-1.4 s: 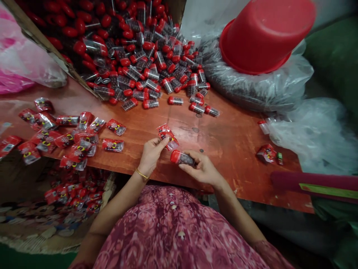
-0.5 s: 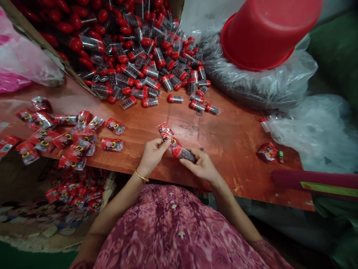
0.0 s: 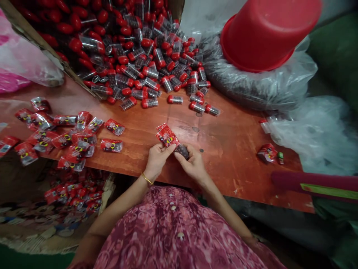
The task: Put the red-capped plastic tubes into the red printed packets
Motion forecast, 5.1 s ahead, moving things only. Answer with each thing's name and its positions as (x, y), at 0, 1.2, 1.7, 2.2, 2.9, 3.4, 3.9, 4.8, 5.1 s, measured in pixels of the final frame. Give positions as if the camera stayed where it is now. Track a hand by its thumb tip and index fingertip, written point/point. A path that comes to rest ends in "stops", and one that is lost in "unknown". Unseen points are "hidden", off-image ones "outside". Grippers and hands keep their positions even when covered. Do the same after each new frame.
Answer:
red-capped plastic tube: (181, 150) (175, 146) (179, 144) (186, 144) (187, 150) (181, 149) (189, 141) (195, 135) (190, 139)
red printed packet: (169, 138) (166, 131) (172, 131) (187, 137) (191, 145) (183, 136) (173, 130) (169, 145) (170, 144)
left hand: (177, 145)/(175, 143) (176, 138)/(177, 140) (178, 138)/(178, 142) (182, 147)/(187, 142) (184, 153)/(187, 139) (180, 135)/(180, 143) (174, 130)/(173, 134) (174, 144)/(172, 145) (174, 142)/(171, 145)
right hand: (175, 154)/(175, 148) (170, 150)/(171, 144) (176, 147)/(175, 143) (184, 148)/(183, 140) (183, 150)/(182, 148) (180, 155)/(180, 155) (187, 147)/(187, 145) (187, 143)/(183, 145) (194, 141)/(185, 134)

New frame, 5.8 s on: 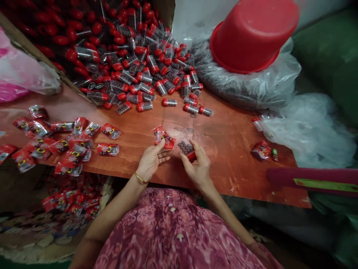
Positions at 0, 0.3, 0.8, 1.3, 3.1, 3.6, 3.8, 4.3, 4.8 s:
red-capped plastic tube: (187, 150) (186, 150) (178, 155) (175, 148) hidden hidden hidden hidden hidden
red-capped plastic tube: (191, 109) (191, 109) (191, 109) (191, 109) (191, 109) (191, 109) (191, 109) (186, 112) (191, 122)
left hand: (166, 139)/(168, 144) (167, 138)/(168, 144) (171, 141)/(168, 144) (175, 143)/(172, 141) unknown
right hand: (183, 153)/(188, 139) (181, 153)/(187, 138) (173, 160)/(175, 147) (171, 153)/(172, 139) (245, 142)/(242, 142) (202, 141)/(200, 140) (187, 137)/(186, 134) (190, 117)/(187, 111) (176, 138)/(173, 135)

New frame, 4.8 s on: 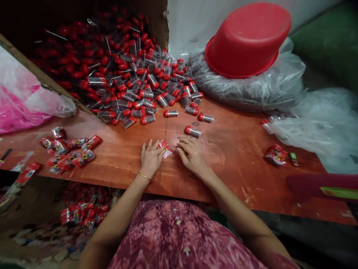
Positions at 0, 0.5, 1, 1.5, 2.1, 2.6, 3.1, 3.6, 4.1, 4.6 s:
red printed packet: (165, 149) (167, 147) (169, 147) (168, 146) (172, 149) (172, 154) (170, 151) (163, 156) (166, 150) (163, 147)
red-capped plastic tube: (192, 132) (192, 132) (192, 132) (192, 131) (190, 162) (188, 165) (186, 162) (180, 162) (179, 158) (175, 154)
left hand: (164, 151)/(167, 147) (164, 149)/(165, 144) (171, 149)/(172, 151) (169, 144)/(166, 148) (173, 149)/(170, 153) (173, 148)/(172, 153) (178, 156)/(176, 154) (178, 154)/(175, 152) (179, 155)/(177, 154) (174, 149)/(174, 152)
right hand: (179, 149)/(176, 145) (169, 148)/(167, 149) (175, 149)/(176, 159) (193, 133)/(196, 131) (186, 166)/(187, 164) (184, 171)/(187, 169) (185, 166)/(186, 166) (175, 165)/(176, 165) (174, 162)/(175, 159) (174, 156)/(175, 155)

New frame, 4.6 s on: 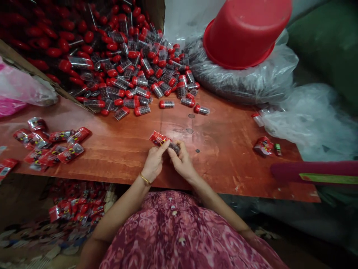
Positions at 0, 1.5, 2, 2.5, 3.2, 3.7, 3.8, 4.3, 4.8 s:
red printed packet: (160, 140) (166, 143) (151, 147) (120, 156) (66, 171) stops
red printed packet: (263, 146) (263, 146) (263, 146) (259, 140) (184, 144) (146, 131) (152, 133) (145, 137) (141, 138)
left hand: (171, 141)/(171, 145) (185, 144)/(185, 145) (165, 141)/(171, 146) unknown
right hand: (171, 148)/(172, 148) (181, 149)/(173, 153) (163, 145)/(167, 152) (251, 141)/(258, 138) (190, 150)/(185, 146) (195, 156)/(196, 157) (200, 152)/(201, 151) (176, 145)/(175, 142) (150, 141)/(152, 132)

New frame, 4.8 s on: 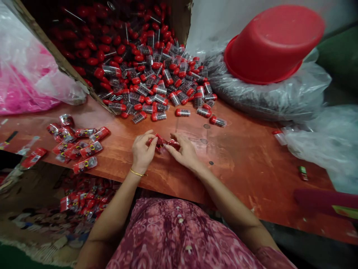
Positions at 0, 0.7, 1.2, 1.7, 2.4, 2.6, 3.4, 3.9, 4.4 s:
red-capped plastic tube: (218, 121) (218, 121) (216, 118) (202, 139) (201, 141) (216, 163) (213, 167) (212, 173) (211, 169)
red printed packet: (171, 144) (177, 140) (179, 136) (180, 145) (181, 144) (188, 147) (197, 151) (194, 153) (192, 154)
left hand: (156, 138)/(157, 139) (182, 141)/(180, 145) (181, 137)/(174, 143) (185, 146)/(182, 150) (180, 141)/(178, 145) (191, 145)/(185, 148) (199, 151)/(194, 152) stops
right hand: (166, 146)/(167, 137) (182, 138)/(185, 149) (211, 120)/(215, 118) (187, 146)/(186, 155) (201, 143)/(204, 142) (211, 162)/(210, 161) (207, 168)/(208, 169) (207, 174)/(208, 174) (207, 169)/(208, 171)

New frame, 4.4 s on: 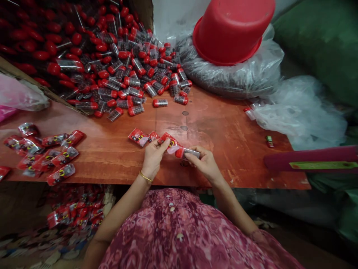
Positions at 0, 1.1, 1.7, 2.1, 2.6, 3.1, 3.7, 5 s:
red-capped plastic tube: (187, 153) (181, 146) (186, 143) (189, 145) (182, 146) (184, 148) (178, 149) (186, 138)
red printed packet: (168, 143) (167, 135) (172, 132) (179, 130) (176, 131) (170, 133) (161, 135) (166, 139)
left hand: (172, 138)/(170, 141) (177, 142)/(172, 142) (183, 140)/(178, 140) (183, 144)/(183, 148) (169, 139)/(173, 146) (173, 142)/(176, 147) (165, 139)/(162, 146) (168, 140)/(173, 145)
right hand: (185, 154)/(187, 156) (178, 149)/(177, 149) (180, 147)/(179, 145) (187, 147)/(182, 147) (182, 150)/(180, 148) (182, 148)/(181, 147) (178, 150)/(176, 150) (171, 145)/(174, 145)

